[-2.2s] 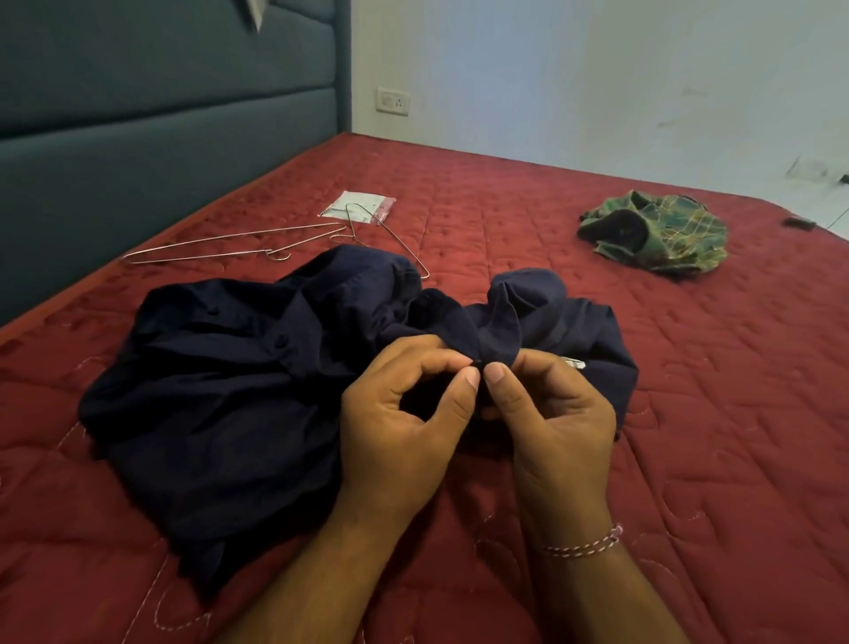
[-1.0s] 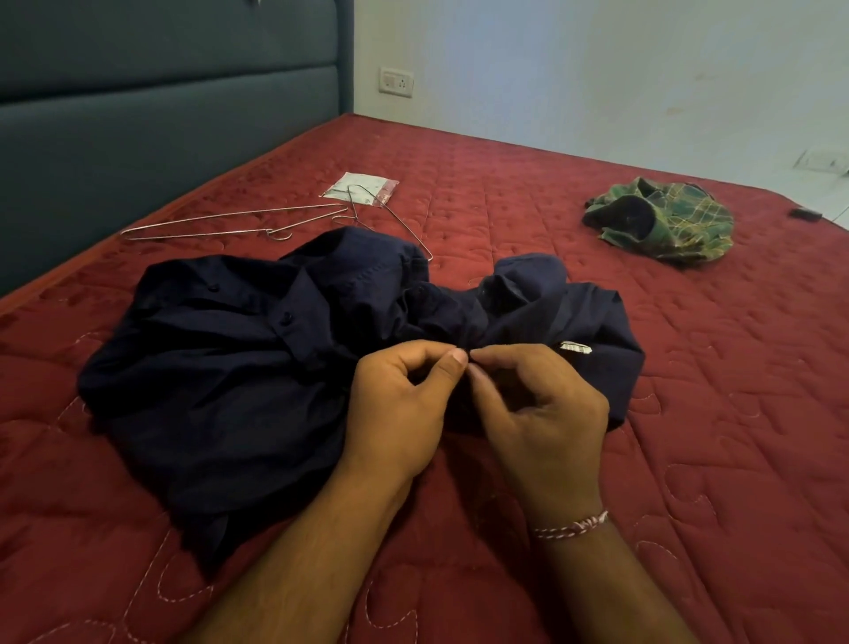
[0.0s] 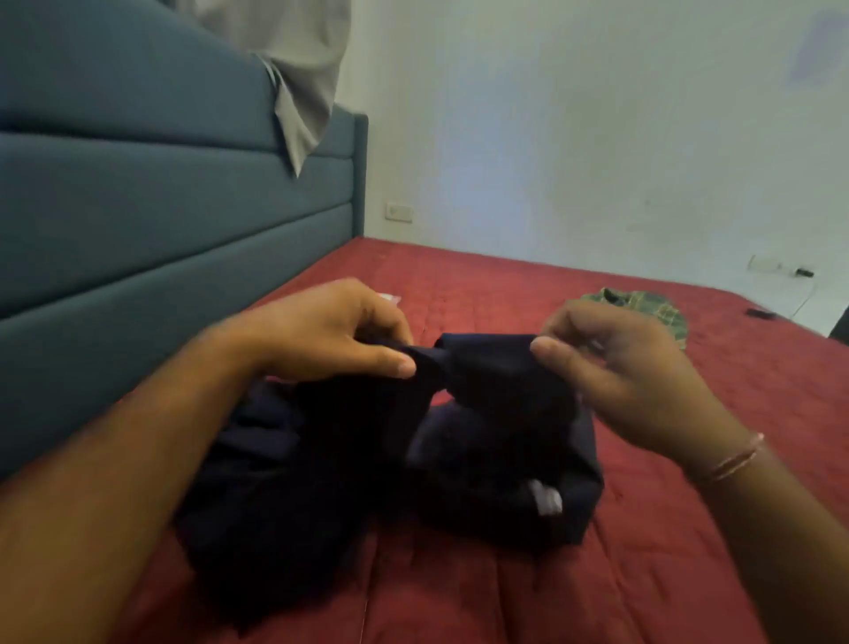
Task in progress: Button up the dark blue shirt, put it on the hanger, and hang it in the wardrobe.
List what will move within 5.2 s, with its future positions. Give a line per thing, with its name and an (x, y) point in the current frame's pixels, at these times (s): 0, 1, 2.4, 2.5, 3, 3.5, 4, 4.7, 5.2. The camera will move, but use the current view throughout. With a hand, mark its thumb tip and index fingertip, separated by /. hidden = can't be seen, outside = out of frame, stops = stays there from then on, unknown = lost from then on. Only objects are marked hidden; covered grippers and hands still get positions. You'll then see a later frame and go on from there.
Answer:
dark blue shirt: (371, 445) (374, 473) (379, 516) (378, 516) (378, 513) (379, 519) (373, 518) (450, 460) (432, 349)
left hand: (407, 368)/(404, 369) (426, 554)/(435, 520) (420, 629)/(423, 629) (419, 631)/(425, 630) (418, 629)/outside (423, 634)/outside outside/(428, 616) (360, 222)/(345, 262) (386, 139)/(399, 122)
right hand: (537, 340)/(557, 361) (452, 570)/(449, 578) outside/(447, 622) outside/(446, 623) outside/(443, 639) outside outside/(455, 637) (617, 376)/(648, 372) (541, 179)/(556, 189)

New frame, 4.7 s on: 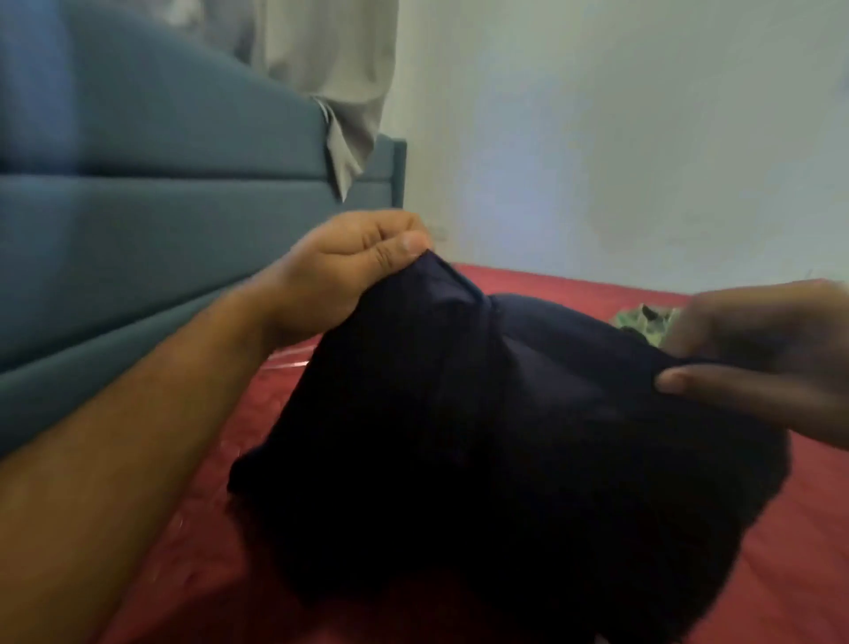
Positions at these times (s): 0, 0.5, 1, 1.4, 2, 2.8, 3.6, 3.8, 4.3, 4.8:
dark blue shirt: (497, 451) (476, 359) (429, 489) (430, 491) (423, 491) (402, 484) (409, 486) (411, 489) (425, 490) (464, 387)
left hand: (421, 251)/(406, 284) (438, 177)/(449, 163) (437, 595)/(438, 580) (439, 601)/(437, 589) (434, 606)/(433, 585) (430, 612)/(423, 584) (425, 614)/(414, 600) (427, 606)/(417, 602) (403, 597)/(407, 583) (419, 243)/(425, 249)
right hand: (644, 383)/(671, 379) (576, 208)/(590, 217) (473, 604)/(470, 597) (463, 615)/(468, 602) (474, 620)/(452, 598) (451, 628)/(450, 618) (440, 638)/(445, 643) (445, 622)/(453, 622) outside (582, 286)/(594, 292)

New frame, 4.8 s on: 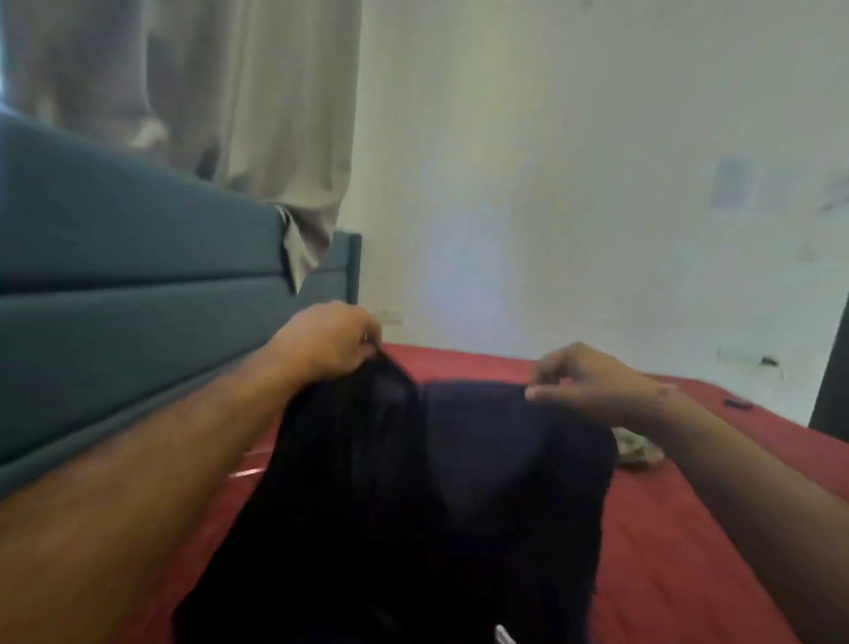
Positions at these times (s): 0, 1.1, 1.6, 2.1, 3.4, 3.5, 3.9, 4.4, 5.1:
dark blue shirt: (418, 511) (367, 640) (365, 633) stops
left hand: (371, 358)/(377, 363) outside outside outside outside outside outside outside outside
right hand: (525, 399)/(536, 406) outside outside outside outside outside outside outside outside

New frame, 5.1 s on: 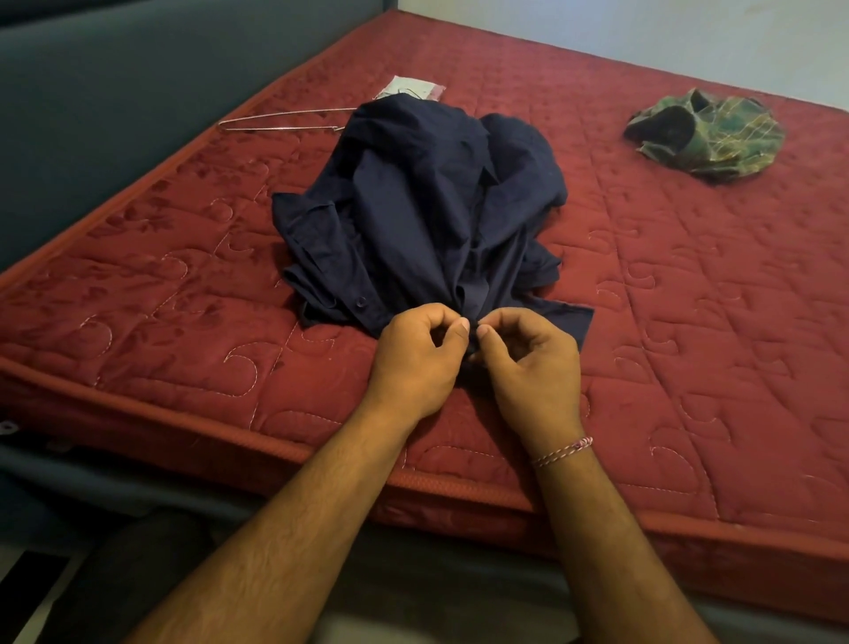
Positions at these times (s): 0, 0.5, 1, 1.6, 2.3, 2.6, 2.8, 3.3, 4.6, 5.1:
dark blue shirt: (427, 219) (427, 223) (433, 216) (423, 181) (428, 213) (427, 215) (427, 217) (426, 218) (431, 237) (470, 200)
left hand: (462, 319)/(470, 336) (442, 327)/(456, 315) (370, 254)/(379, 250) (442, 224)/(453, 212) (461, 318)/(466, 320) (460, 321)/(458, 329) (460, 325)/(458, 336) (456, 334)/(464, 335) (416, 380)/(421, 337) (410, 85)/(404, 85)
right hand: (481, 329)/(479, 331) (484, 356)/(492, 351) (525, 340)/(522, 336) (508, 263)/(505, 272) (477, 331)/(483, 321) (493, 345)/(482, 329) (484, 342)/(483, 330) (471, 342)/(476, 328) (439, 397)/(449, 386) (613, 152)/(633, 163)

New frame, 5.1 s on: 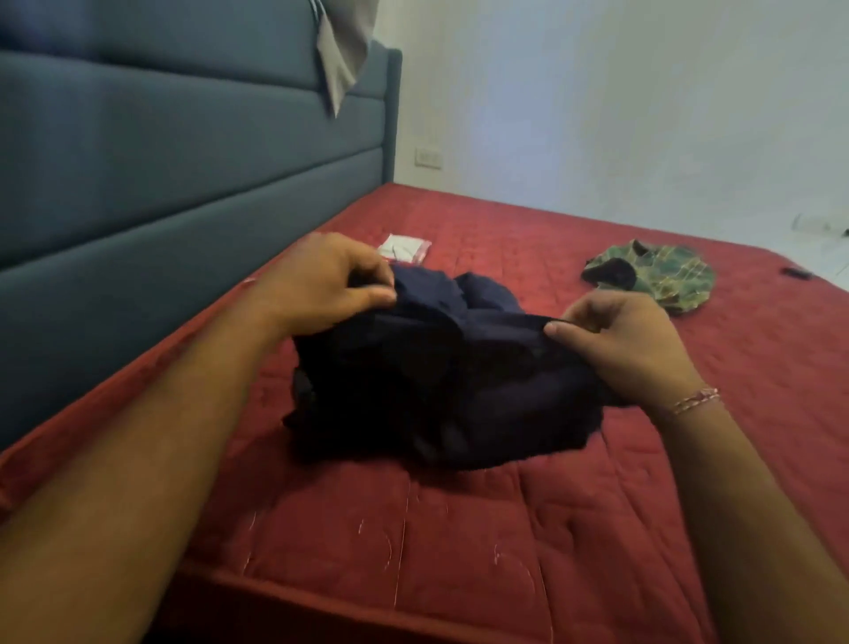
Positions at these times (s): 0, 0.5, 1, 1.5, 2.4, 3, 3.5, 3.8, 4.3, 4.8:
dark blue shirt: (444, 365) (425, 388) (418, 404) (418, 383) (409, 403) (415, 422) (422, 414) (407, 389) stops
metal wire hanger: (319, 277) (319, 277) (319, 277) (319, 277) (319, 277) (319, 277) (319, 277) (319, 277) (319, 277) (299, 300)
left hand: (397, 291)/(393, 291) (433, 432)/(436, 428) (462, 476)/(461, 473) (472, 478)/(469, 469) (468, 486)/(462, 481) (397, 553)/(398, 539) (424, 427)/(411, 420) (333, 298)/(338, 287) (307, 305)/(288, 280) (279, 326)/(259, 308)
right hand: (550, 327)/(565, 337) (500, 450)/(506, 474) (494, 495)/(488, 496) (489, 497)/(492, 481) (502, 516)/(506, 529) (547, 476)/(545, 481) (462, 310)/(468, 295) (387, 354)/(397, 325) (381, 363)/(389, 340) (402, 352)/(423, 321)

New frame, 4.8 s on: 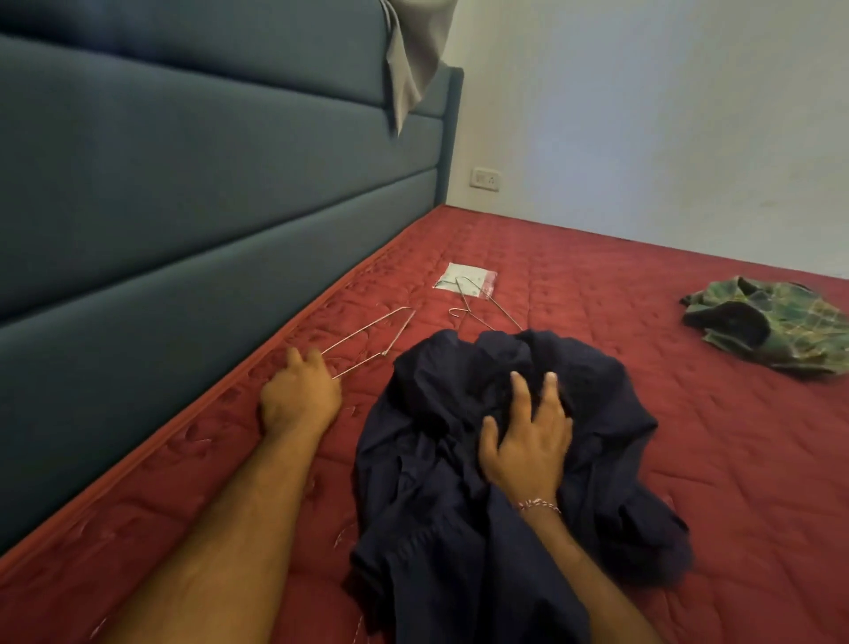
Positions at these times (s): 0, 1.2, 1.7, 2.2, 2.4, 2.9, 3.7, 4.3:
dark blue shirt: (497, 478) (579, 545) (557, 557) (623, 544) (659, 576) (717, 574) (794, 528) (716, 565)
metal wire hanger: (358, 348) (585, 321) (755, 320) (640, 375) (708, 352) outside outside outside
left hand: (333, 380)/(310, 356) (560, 467)/(540, 450) (644, 421)/(646, 399) (543, 365)/(504, 405) (623, 343)/(580, 393) outside/(762, 316) (766, 245)/(773, 267) (656, 211)/(646, 247)
right hand: (488, 426)/(514, 385) (847, 592)/(831, 587) (730, 526)/(719, 528) outside outside outside outside outside

